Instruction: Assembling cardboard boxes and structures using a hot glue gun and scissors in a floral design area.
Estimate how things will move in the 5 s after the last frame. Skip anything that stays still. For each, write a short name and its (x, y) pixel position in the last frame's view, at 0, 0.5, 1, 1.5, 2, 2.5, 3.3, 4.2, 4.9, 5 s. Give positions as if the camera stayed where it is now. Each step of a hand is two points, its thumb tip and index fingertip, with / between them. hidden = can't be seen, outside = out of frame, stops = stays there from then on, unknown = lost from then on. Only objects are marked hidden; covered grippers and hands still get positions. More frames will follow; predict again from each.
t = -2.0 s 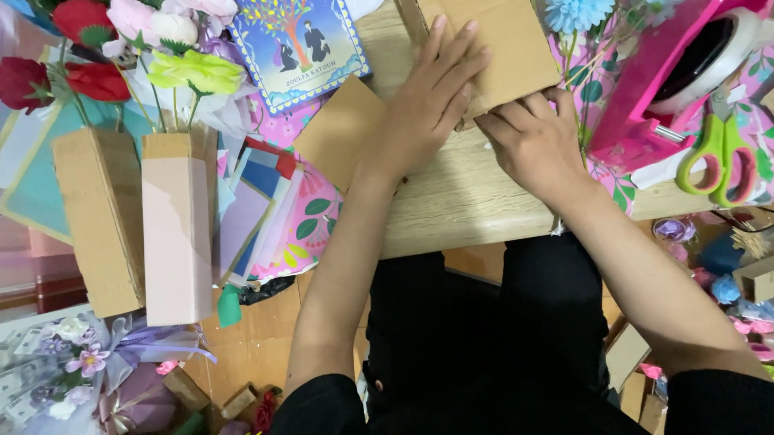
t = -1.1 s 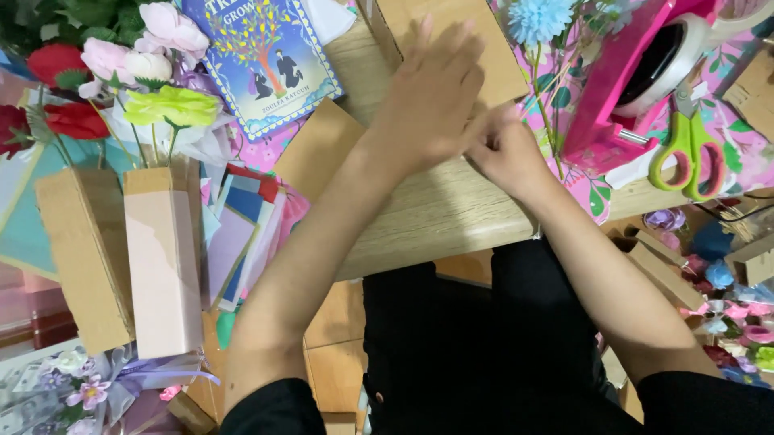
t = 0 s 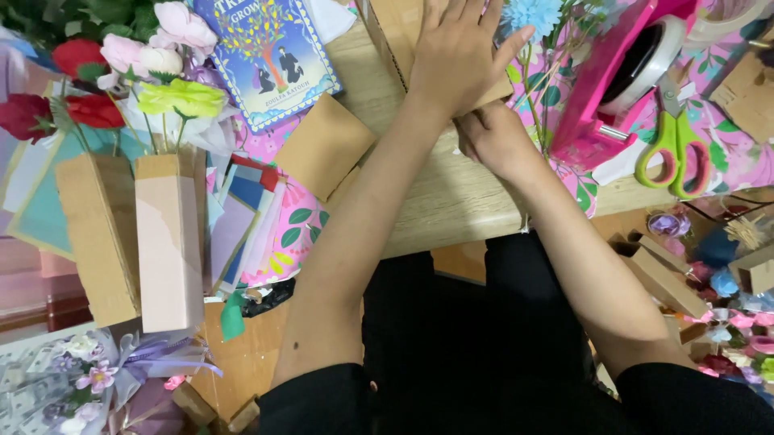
large cardboard box with white foam end: (429, 48) (437, 43) (457, 66) (497, 71) (499, 76) (500, 76) (447, 67) (494, 114) (499, 115) (504, 111)
left hand: (528, 30)/outside (417, 25)/outside (472, 178)/(386, 72) (465, 183)/(419, 95) (460, 191)/(431, 114) (458, 188)/(428, 106) (425, 124)/(479, 118) (461, 162)/(507, 159) (470, 167)/(509, 163) (478, 166)/(509, 152)
right hand: (464, 116)/(457, 131) (501, 57)/(517, 42) (476, 149)/(521, 66) (467, 184)/(499, 114) (468, 186)/(501, 120) (470, 185)/(489, 142) (588, 155)/(623, 113) (505, 179)/(496, 183) (510, 196)/(494, 192) (526, 190)/(513, 192)

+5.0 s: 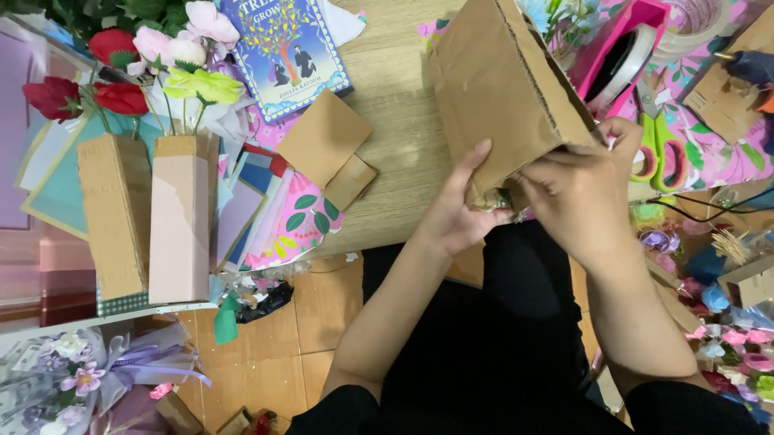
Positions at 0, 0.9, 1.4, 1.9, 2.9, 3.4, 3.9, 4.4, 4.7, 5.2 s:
large cardboard box with white foam end: (508, 99) (464, 88) (447, 80) (452, 84) (442, 105) stops
flat cardboard rectangle: (324, 137) (324, 137) (324, 137) (324, 137) (330, 126) (275, 178) (275, 141) (286, 137) (286, 133) (291, 134)
small cardboard piece: (350, 182) (350, 182) (350, 182) (350, 182) (350, 182) (350, 182) (329, 189) (340, 174) (355, 201) (480, 201)
small taped cardboard strip: hidden hidden hidden hidden hidden hidden hidden (298, 174) (313, 171) (339, 170)
left hand: (484, 150)/(512, 143) (470, 142)/(428, 120) (510, 132)/(487, 67) (517, 133)/(492, 79) (332, 130)/(289, 109) (272, 194)/(236, 173) (292, 160)/(274, 141) (291, 184)/(264, 165) (318, 180)/(289, 162) (420, 213)/(412, 198)
right hand: (528, 171)/(516, 172) (485, 166)/(490, 169) (456, 196)/(450, 183) (453, 203)/(460, 197) (569, 200)/(570, 206) (446, 231)/(444, 223) (345, 190)/(350, 160) (357, 186)/(368, 154) (368, 217)/(381, 189) (503, 205)/(509, 197)

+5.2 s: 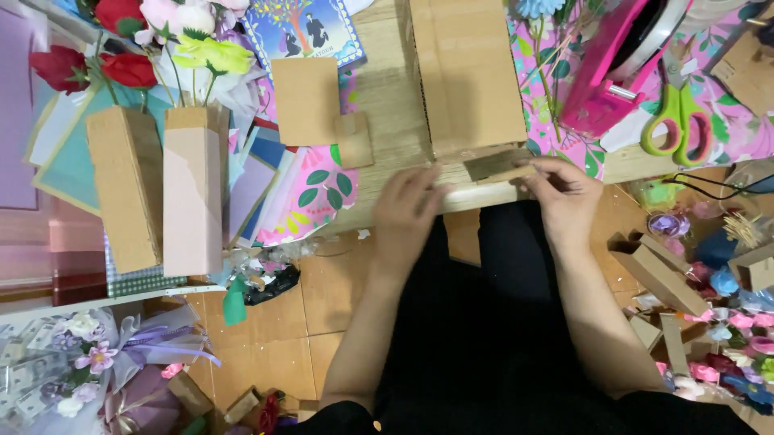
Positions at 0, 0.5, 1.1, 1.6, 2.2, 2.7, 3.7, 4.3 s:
large cardboard box with white foam end: (468, 70) (468, 70) (464, 80) (470, 88) (473, 93) (472, 69) (466, 47) (474, 33)
small cardboard piece: (499, 166) (491, 141) (489, 137) (492, 137) hidden hidden hidden hidden
left hand: (438, 179)/(431, 163) (466, 152)/(472, 144) (464, 137)/(465, 147) (477, 133)/(465, 149) (491, 161)/(486, 136) (488, 169)/(481, 132) (480, 137)/(484, 78) (478, 124)/(461, 66)
right hand: (521, 173)/(527, 163) (513, 146)/(536, 101) (524, 132)/(520, 122) (524, 137)/(520, 129) (494, 152)/(487, 130) (494, 159)/(489, 133) (506, 131)/(498, 89) (522, 112)/(531, 62)

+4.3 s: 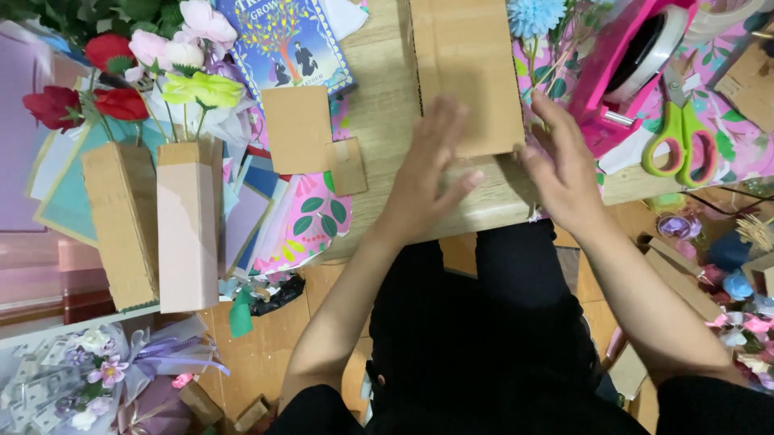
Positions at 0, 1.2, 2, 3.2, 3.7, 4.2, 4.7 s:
large cardboard box with white foam end: (468, 73) (504, 95) (505, 91) (462, 85) (490, 98) (508, 85) (518, 76)
small cardboard piece: hidden hidden hidden hidden (525, 147) (549, 97) (564, 93)
left hand: (473, 166)/(455, 104) (477, 187)/(420, 120) (473, 191)/(429, 122) (435, 149)/(427, 123) (434, 141)/(412, 88) (476, 120)/(436, 56) (491, 115)/(443, 57)
right hand: (520, 150)/(529, 98) (472, 189)/(509, 145) (476, 193)/(492, 154) (575, 149)/(541, 91) (550, 141)/(557, 129) (576, 63)/(582, 69) (593, 47)/(610, 55)

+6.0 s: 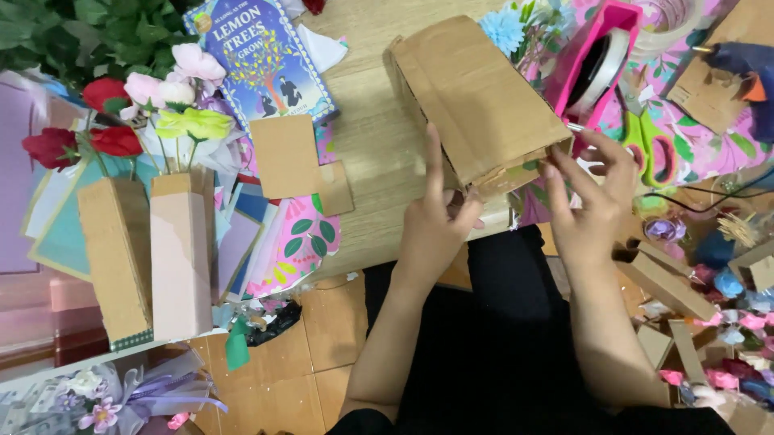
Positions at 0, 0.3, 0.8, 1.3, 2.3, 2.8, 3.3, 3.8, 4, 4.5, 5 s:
large cardboard box with white foam end: (481, 103) (477, 112) (460, 114) (466, 128) (435, 123) (437, 124) (443, 125) (461, 118) (477, 112) (476, 107) (469, 113)
small cardboard piece: (522, 164) (519, 179) (532, 202) (519, 183) hidden hidden (488, 148) (496, 137) (508, 128) (535, 128) (518, 128)
left hand: (473, 198)/(425, 130) (466, 206)/(432, 143) (422, 195)/(393, 143) (453, 213)/(428, 160) (438, 200)/(460, 162) (464, 185)/(466, 155) (451, 152)/(447, 109) (476, 129)/(463, 93) (486, 115)/(480, 80) (488, 109)/(493, 76) (486, 124)/(495, 90)
right hand: (546, 166)/(548, 153) (533, 165)/(546, 162) (544, 206)/(551, 198) (536, 171)/(538, 173) (497, 177)/(499, 181) (495, 199)/(485, 193) (511, 165)/(508, 142) (514, 134)/(518, 129) (533, 129)/(538, 124) (560, 137)/(569, 128) (537, 129)/(539, 123)

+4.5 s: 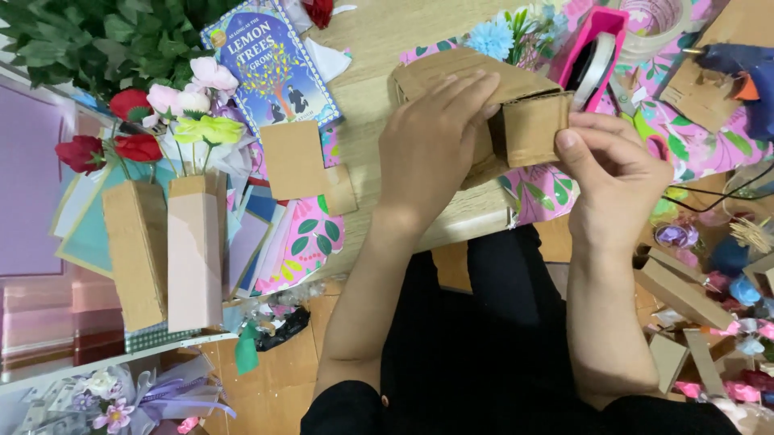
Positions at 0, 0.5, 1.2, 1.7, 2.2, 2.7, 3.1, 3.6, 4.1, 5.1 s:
large cardboard box with white foam end: (478, 109) (469, 116) (465, 123) (422, 143) stops
small cardboard piece: (536, 128) (519, 128) (606, 144) (524, 211) (534, 259) (528, 234) (548, 228) (568, 230) (550, 212) (588, 207)
blue hot glue gun: (746, 66) (746, 66) (746, 66) (746, 66) (746, 66) (746, 66) (746, 66) (746, 66) (746, 66) outside
left hand: (488, 110)/(492, 77) (485, 124)/(494, 92) (468, 135)/(489, 95) (442, 245)/(441, 206) (517, 243)/(534, 239) (534, 242)/(531, 215) (529, 229)/(524, 225) (540, 244)/(532, 238) (540, 216)/(527, 202) (573, 219)/(578, 195)
right hand: (561, 137)/(570, 128) (538, 130)/(540, 123) (628, 153)/(626, 151) (539, 218)/(544, 214) (550, 257)/(529, 224) (538, 242)/(530, 223) (559, 237)/(557, 216) (597, 236)/(577, 215) (572, 216)/(568, 208) (755, 130)/outside

